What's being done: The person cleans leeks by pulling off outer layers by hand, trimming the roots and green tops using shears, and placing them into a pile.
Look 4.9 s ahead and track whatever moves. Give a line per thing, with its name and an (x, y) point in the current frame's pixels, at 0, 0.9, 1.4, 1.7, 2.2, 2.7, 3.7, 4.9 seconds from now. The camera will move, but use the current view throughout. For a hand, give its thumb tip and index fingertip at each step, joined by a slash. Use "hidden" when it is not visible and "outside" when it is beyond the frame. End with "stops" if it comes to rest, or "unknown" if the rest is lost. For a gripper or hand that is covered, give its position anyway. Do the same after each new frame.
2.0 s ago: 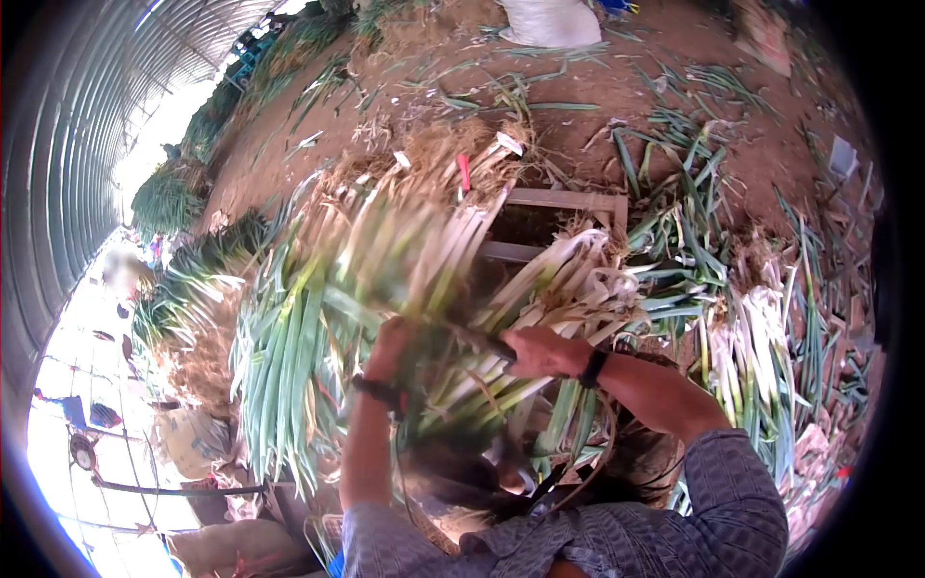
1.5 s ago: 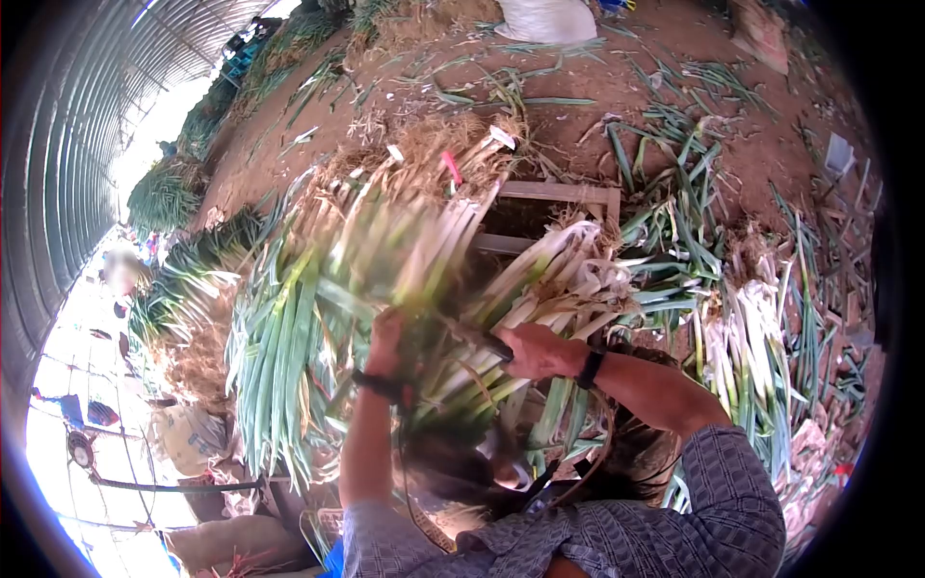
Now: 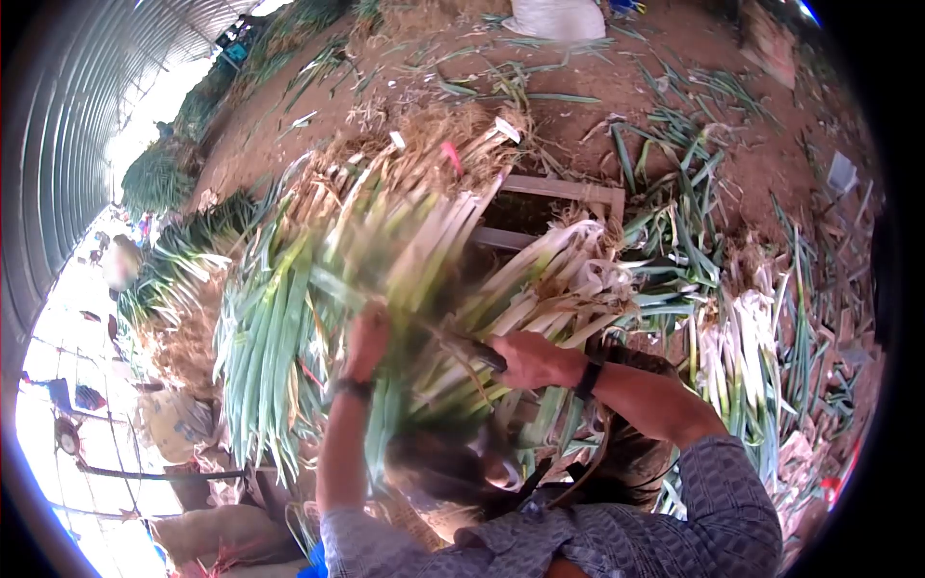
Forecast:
air spray gun with hose: (478, 351) (482, 350) (472, 359) (465, 348) (464, 342) (471, 327) (485, 301) (494, 300)
handful of leeks: hidden (388, 309) (345, 287) (361, 271) (374, 266) (364, 256) (399, 263) (403, 291)
left hand: (384, 312)/(383, 308) (400, 329)/(383, 323) (352, 314)/(364, 301) (363, 300)/(376, 293) (375, 293)/(385, 284) (357, 274)/(367, 268) (401, 291)/(397, 291) (406, 343)/(394, 328)
right hand: (500, 374)/(500, 354) (506, 373)/(504, 355) (488, 379)/(488, 359) (477, 370)/(477, 348) (481, 369)/(477, 347) (483, 348)/(482, 331) (488, 324)/(492, 306) (508, 331)/(516, 317)

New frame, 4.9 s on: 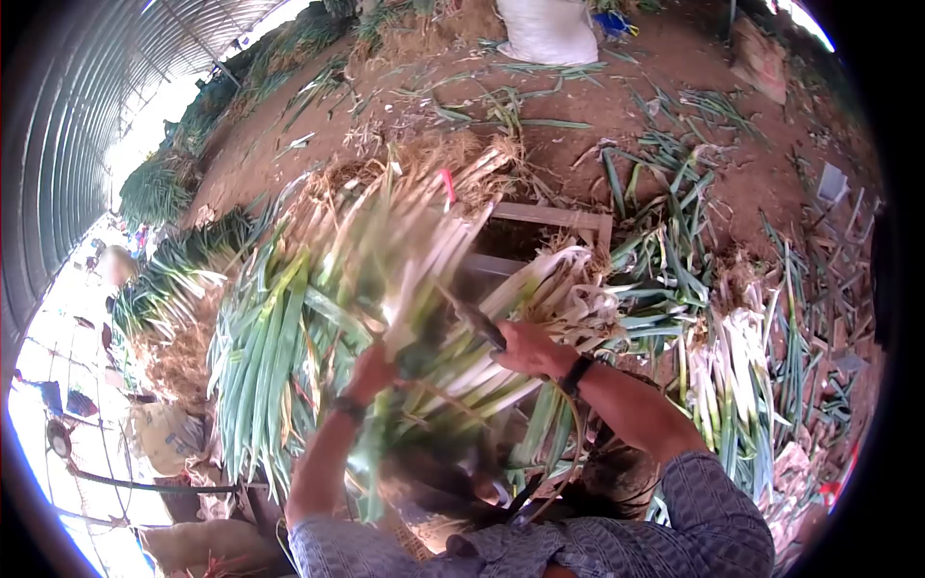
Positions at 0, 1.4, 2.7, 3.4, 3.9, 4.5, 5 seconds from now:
air spray gun with hose: (483, 325) (475, 342) (476, 339) (493, 352) (507, 328) (503, 340) (498, 319)
handful of leeks: (395, 315) (384, 330) (394, 340) (392, 338) (398, 331) (397, 341) (456, 343)
left hand: (397, 365)/(386, 350) (402, 345)/(401, 354) (422, 365)/(404, 358) (413, 357)/(410, 357) (414, 358)/(415, 345) (415, 366)/(409, 354) (472, 371)/(467, 358)
right hand: (496, 355)/(503, 341) (493, 372)/(496, 354) (490, 369)/(498, 355) (509, 374)/(514, 359) (519, 359)/(517, 339) (516, 369)/(527, 353) (498, 354)/(505, 340)

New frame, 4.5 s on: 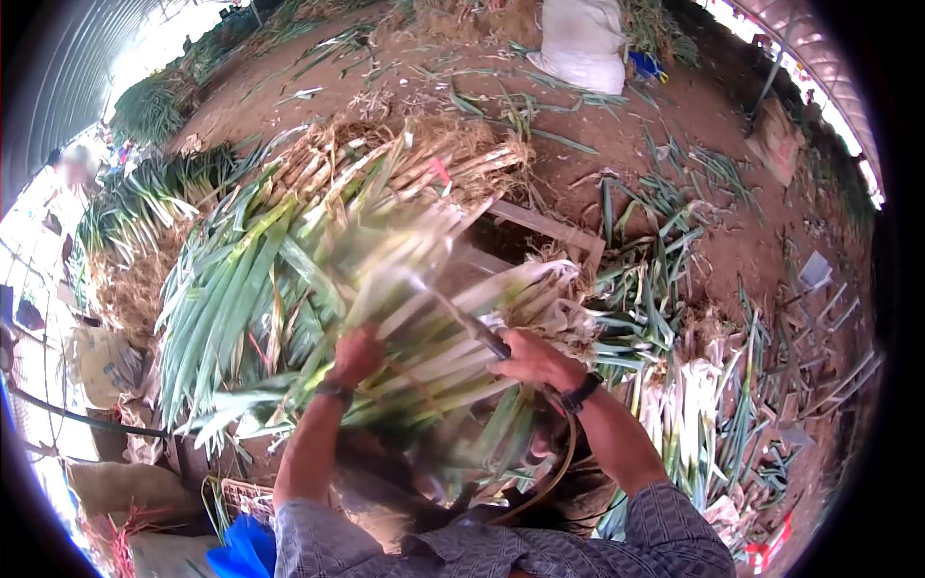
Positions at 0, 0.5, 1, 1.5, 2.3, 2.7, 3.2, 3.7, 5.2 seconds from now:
air spray gun with hose: (484, 335) (485, 313) (466, 289) (475, 281) (450, 321) (478, 312) (441, 351) (457, 343) (441, 367)
handful of leeks: (370, 314) (433, 329) (425, 335) (425, 335) hidden hidden hidden hidden hidden
left hand: (382, 343)/(378, 330) (443, 361)/(439, 346) (337, 287)/(341, 274) (343, 288)/(344, 276) (350, 292)/(342, 285) (362, 277)/(359, 265) (342, 303)/(336, 295) (329, 258)/(320, 246) (353, 339)/(346, 330)
right hand: (493, 367)/(504, 353) (479, 348)/(486, 336) (463, 315)/(467, 315) (473, 298)/(479, 302) (450, 347)/(458, 334) (478, 344)/(487, 331) (454, 373)/(459, 354) (464, 372)/(469, 353) (453, 391)/(459, 367)

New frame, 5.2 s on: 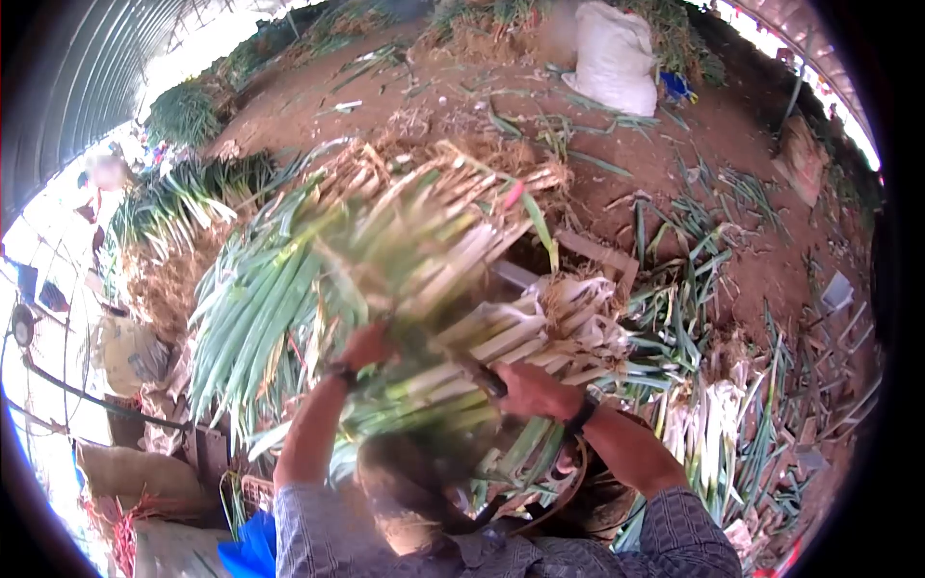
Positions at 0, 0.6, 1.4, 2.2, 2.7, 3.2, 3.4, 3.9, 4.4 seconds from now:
air spray gun with hose: (483, 376) (472, 371) (495, 332) (498, 330) (508, 322) (517, 309) (513, 309) (560, 341) (523, 358)
handful of leeks: (379, 308) (385, 303) (392, 304) (415, 277) (421, 283) (423, 298) (421, 299) (424, 297) (435, 285)
left hand: (396, 346)/(388, 338) (394, 331)/(392, 332) (392, 335)/(385, 336) (426, 302)/(417, 288) (413, 301)/(412, 315) (415, 330)/(406, 329) (412, 332)/(405, 332) (416, 326)/(412, 322) (427, 302)/(424, 315)
right hand: (493, 399)/(499, 377) (486, 386)/(485, 362) (498, 356)/(508, 343) (503, 361)/(511, 344) (511, 351)/(522, 341) (519, 337)/(531, 328) (514, 343)/(525, 336) (546, 367)/(557, 380) (528, 387)/(535, 370)

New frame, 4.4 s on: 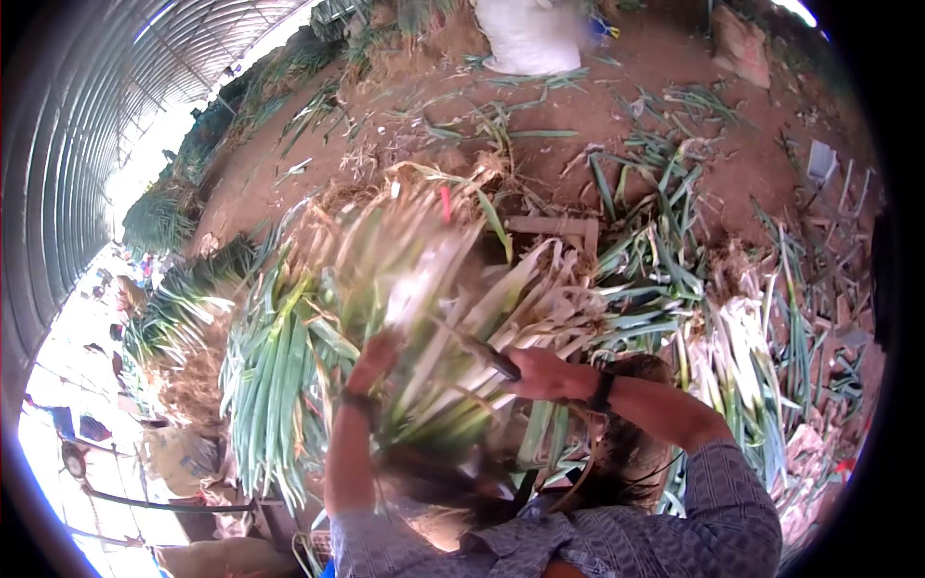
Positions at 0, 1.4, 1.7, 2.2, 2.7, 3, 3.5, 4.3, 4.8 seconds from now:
air spray gun with hose: (491, 357) (472, 331) (465, 346) (472, 332) (487, 330) (494, 291) (490, 287) (492, 290) (471, 329)
handful of leeks: (400, 315) (350, 319) (354, 323) (356, 325) (442, 353) (443, 349) (458, 355) hidden hidden
handful of leeks with loose skins: hidden hidden hidden hidden hidden hidden (424, 282) (427, 297) (384, 304)
left hand: (397, 333)/(401, 344) (338, 331)/(358, 349) (341, 339)/(361, 349) (343, 341)/(362, 351) (457, 380)/(450, 380) (449, 366)/(445, 370) (427, 293)/(421, 287) (435, 312)/(433, 304) (394, 321)/(385, 311)
right hand: (503, 382)/(509, 364) (485, 361)/(487, 340) (481, 365)/(476, 346) (481, 363)/(485, 344) (486, 349)/(504, 358) (488, 297)/(500, 306) (493, 310)/(505, 300) (495, 317)/(506, 311) (479, 354)/(490, 342)

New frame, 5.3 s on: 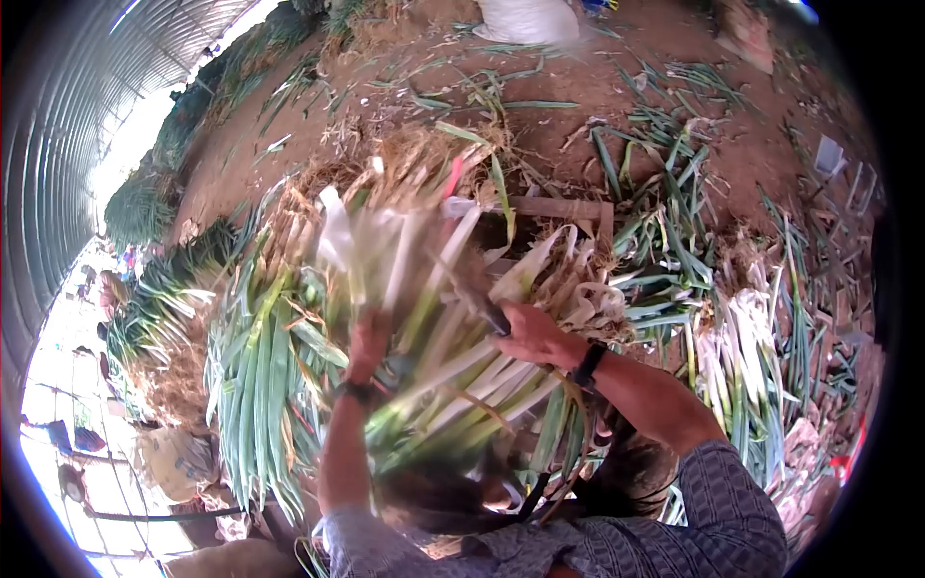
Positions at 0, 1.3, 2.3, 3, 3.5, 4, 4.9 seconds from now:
air spray gun with hose: (484, 308) (507, 342) (490, 406) (458, 393) (450, 398) (447, 381) (440, 467)
handful of leeks with loose skins: (382, 296) (420, 279) (404, 284) (88, 243) (115, 207) (167, 165) (158, 217)
left hand: (385, 311)/(385, 309) (437, 287)/(429, 270) (431, 296)/(414, 286) (82, 219)/(92, 212) (131, 157)/(135, 155) (192, 111)/(193, 123) (178, 201)/(161, 150)
right hand: (494, 339)/(494, 322) (526, 372)/(526, 350) (516, 426)/(510, 411) (488, 412)/(480, 394) (476, 414)/(461, 397) (472, 404)/(464, 374) (469, 466)/(453, 465)

